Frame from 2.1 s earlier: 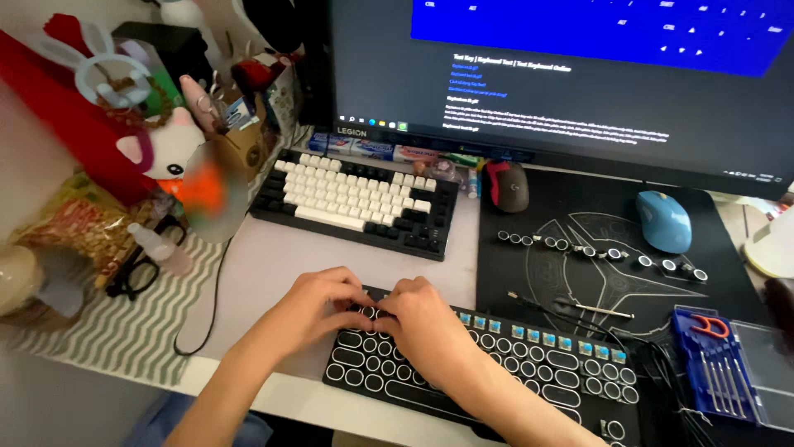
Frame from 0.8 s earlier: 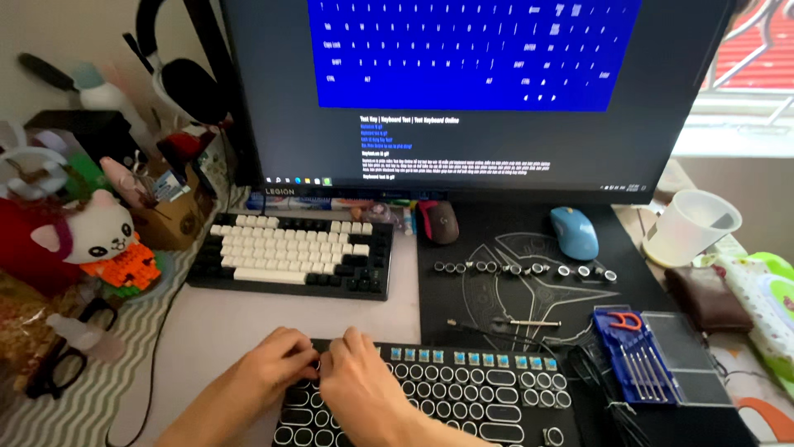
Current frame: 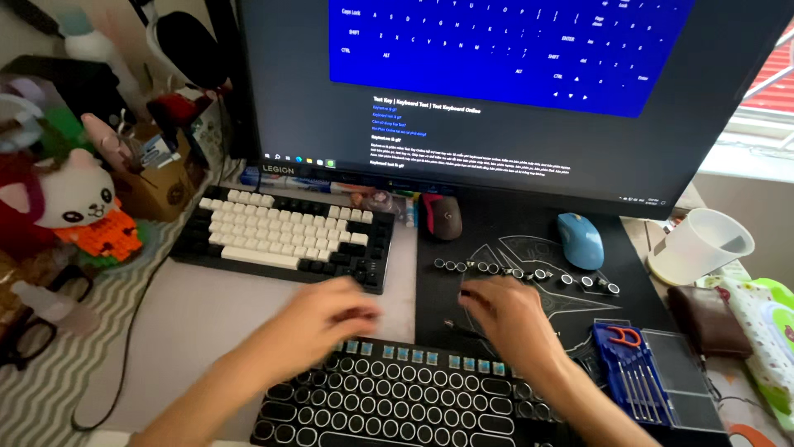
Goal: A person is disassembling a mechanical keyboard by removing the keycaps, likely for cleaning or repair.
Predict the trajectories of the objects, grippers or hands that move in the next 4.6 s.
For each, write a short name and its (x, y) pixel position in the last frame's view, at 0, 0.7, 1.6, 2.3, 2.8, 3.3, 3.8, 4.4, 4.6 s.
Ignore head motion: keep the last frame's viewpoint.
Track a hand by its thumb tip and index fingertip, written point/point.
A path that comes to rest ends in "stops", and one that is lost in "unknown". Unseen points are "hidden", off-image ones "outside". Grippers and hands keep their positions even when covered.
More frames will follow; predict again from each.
round black keycap: hidden hidden hidden (340, 371) (344, 368) (470, 309) (490, 287) stops
left hand: (373, 328)/(382, 318) (450, 293)/(441, 287) (373, 281)/(382, 279) (337, 389)/(346, 366) (340, 377)/(343, 370) (351, 378)/(351, 369) (334, 383)/(353, 374) (341, 374)/(339, 363) (337, 379)/(329, 371)
right hand: (460, 303)/(458, 288) (461, 287)/(455, 274) (462, 319)/(458, 304) (340, 386)/(338, 366) (361, 375)/(358, 375) (474, 315)/(465, 301) (488, 296)/(483, 282) (412, 347)/(406, 334) (348, 371)/(354, 372)

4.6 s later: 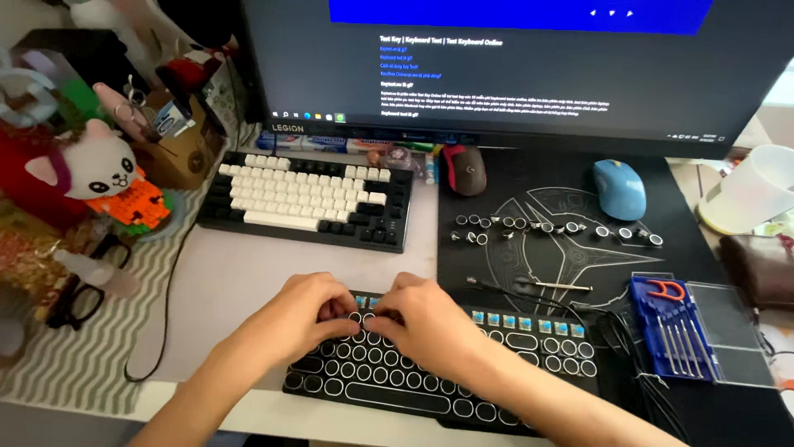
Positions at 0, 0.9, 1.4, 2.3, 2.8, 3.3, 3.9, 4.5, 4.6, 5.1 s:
round black keycap: (354, 318) (434, 266) (478, 237) (492, 238) stops
round black keycap: (368, 320) (460, 267) (506, 240) stops
round black keycap: hidden hidden hidden hidden hidden (395, 325) hidden hidden hidden (522, 249)
round black keycap: hidden hidden hidden hidden hidden (412, 328) (474, 274) (508, 261) (514, 259) (540, 249)
left hand: (358, 330)/(351, 323) (357, 320)/(361, 327) (478, 258)/(476, 252) (492, 240)/(492, 231) (396, 300)/(403, 289) (412, 354)/(400, 340) (425, 308)/(429, 309) (534, 248)/(533, 242) (532, 247)/(531, 243) (465, 277)/(474, 273)
right hand: (369, 323)/(375, 324) (393, 329)/(370, 312) (510, 247)/(508, 236) (509, 245)/(509, 232) (484, 317)/(474, 295) (411, 335)/(413, 335) (501, 300)/(478, 280) (548, 254)/(536, 241) (552, 252)/(537, 238) (539, 303)/(532, 288)

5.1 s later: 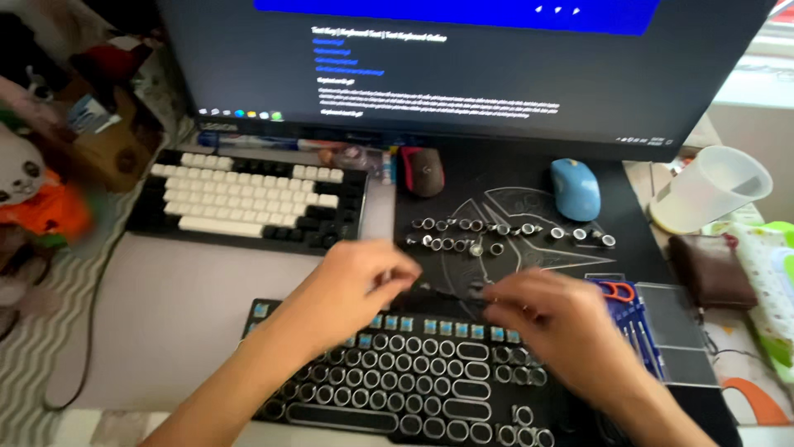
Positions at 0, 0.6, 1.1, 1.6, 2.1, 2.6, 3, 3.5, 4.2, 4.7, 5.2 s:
round black keycap: hidden (379, 344) (384, 338) (433, 299) (470, 270) (498, 247) stops
round black keycap: hidden (398, 342) (420, 331) (482, 283) (527, 249) (513, 253) stops
round black keycap: hidden hidden hidden hidden hidden hidden hidden (413, 350) (447, 321) (499, 280) (540, 247)
round black keycap: hidden hidden hidden hidden hidden hidden hidden (429, 347) (486, 299) (523, 274) (555, 253)
left hand: (413, 288)/(423, 283) (392, 369)/(386, 352) (384, 347)/(390, 341) (531, 265)/(524, 258) (519, 249)/(516, 245) (478, 257)/(478, 240) (481, 247)/(481, 236) (421, 369)/(425, 346) (454, 338)/(460, 327) (549, 253)/(550, 248) (543, 249)/(542, 246)
right hand: (488, 313)/(482, 298) (389, 362)/(382, 346) (424, 349)/(418, 329) (539, 264)/(530, 252) (537, 253)/(530, 244) (575, 270)/(569, 262) (530, 314)/(523, 304) (421, 367)/(422, 344) (507, 314)/(501, 309) (562, 260)/(558, 252) (572, 260)/(567, 254)

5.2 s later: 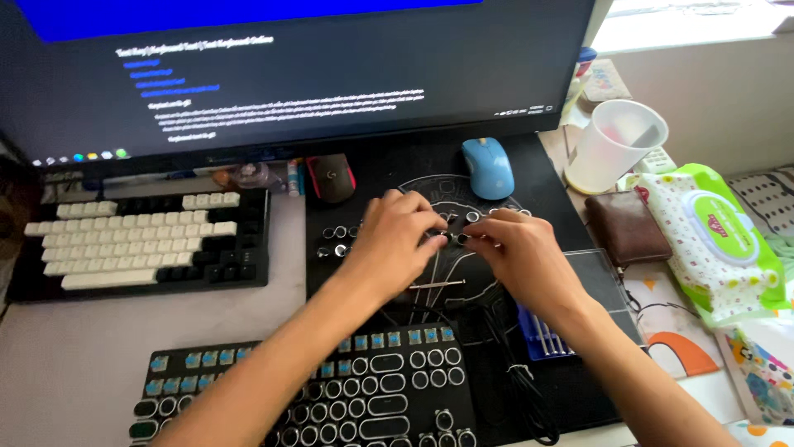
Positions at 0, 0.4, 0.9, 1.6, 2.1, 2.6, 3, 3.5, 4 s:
oblong black keycap: (387, 363) (387, 363) (381, 367) hidden hidden hidden hidden (370, 361) (501, 240)
round black keycap: (360, 365) (359, 367) (357, 369) (368, 329) (362, 330) (356, 325) (350, 328) (351, 332) (443, 265)
left hand: (439, 239)/(440, 235) (360, 371)/(367, 357) (366, 391)/(348, 394) (374, 352)/(369, 340) (367, 346)/(371, 335) (350, 335)/(357, 328) (346, 344)/(351, 335) (345, 347)/(351, 342) (440, 278)/(444, 268)
right hand: (470, 245)/(465, 239) (378, 381)/(371, 358) (388, 382)/(377, 381) (385, 391)/(382, 377) (378, 376)/(384, 368) (396, 383)/(388, 365) (367, 379)/(370, 366) (371, 378)/(373, 365) (504, 254)/(499, 240)

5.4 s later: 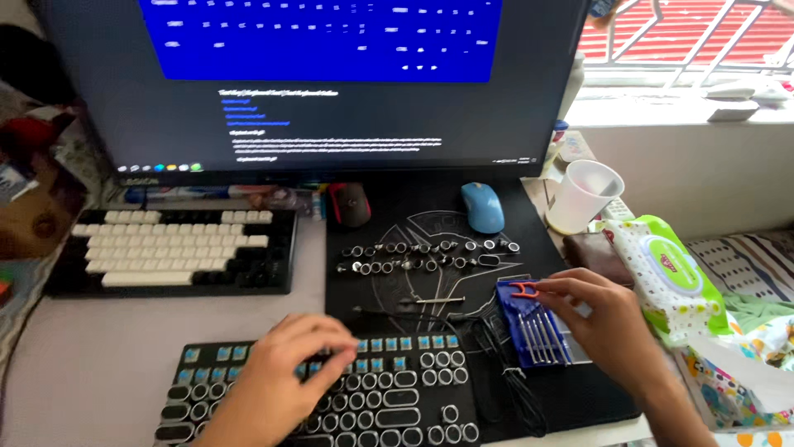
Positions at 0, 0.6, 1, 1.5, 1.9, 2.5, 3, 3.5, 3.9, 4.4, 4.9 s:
orange keycap puller: (524, 291) (514, 290) (513, 280) (496, 305) (529, 305) (529, 316) (535, 312) stops
round black keycap: (427, 360) (427, 360) (427, 360) (427, 360) (427, 360) (427, 360) (427, 360) (399, 366) (438, 327) (480, 285) (516, 249)
left hand: (353, 354)/(359, 349) (306, 439)/(309, 425) (296, 443)/(297, 425) outside/(296, 410) outside/(301, 407) outside/(295, 407) outside/(286, 413) outside/(282, 420) outside/(287, 414) outside/(282, 415) outside/(289, 410)
right hand: (539, 301)/(533, 291) (519, 296)/(521, 293) (516, 288)/(522, 289) (493, 319)/(495, 301) (537, 304)/(528, 299) (509, 325)/(507, 312) (399, 382)/(402, 355) (394, 369)/(399, 367) (404, 376)/(391, 358) (416, 373)/(412, 381) (512, 260)/(508, 246)

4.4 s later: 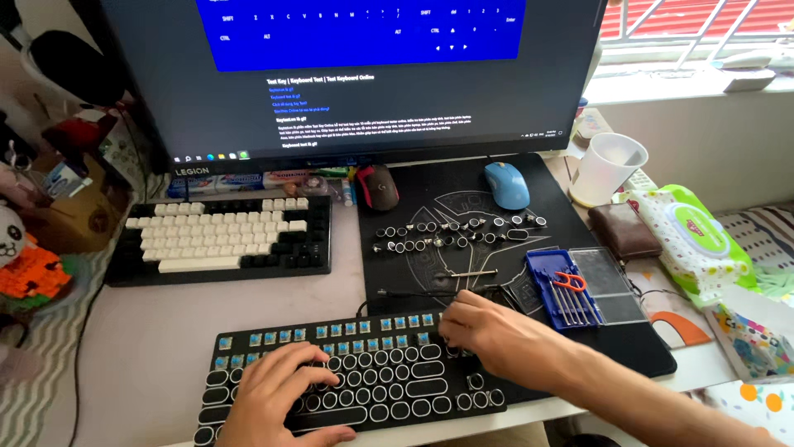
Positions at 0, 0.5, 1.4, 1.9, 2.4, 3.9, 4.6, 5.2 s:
round black keycap: (514, 256) (546, 221) (530, 231) stops
round black keycap: (469, 326) (469, 326) (469, 326) (460, 333) (491, 279) (546, 233) stops
round black keycap: (480, 325) (480, 325) (480, 325) (480, 325) (480, 325) (480, 325) (470, 328) (481, 297)
right hand: (461, 338)/(457, 346) (542, 233)/(537, 220) (489, 303)/(479, 293) (456, 346)/(452, 327) (496, 292)/(487, 279) (542, 235)/(546, 227) (471, 340)/(456, 325) (514, 303)/(490, 292)

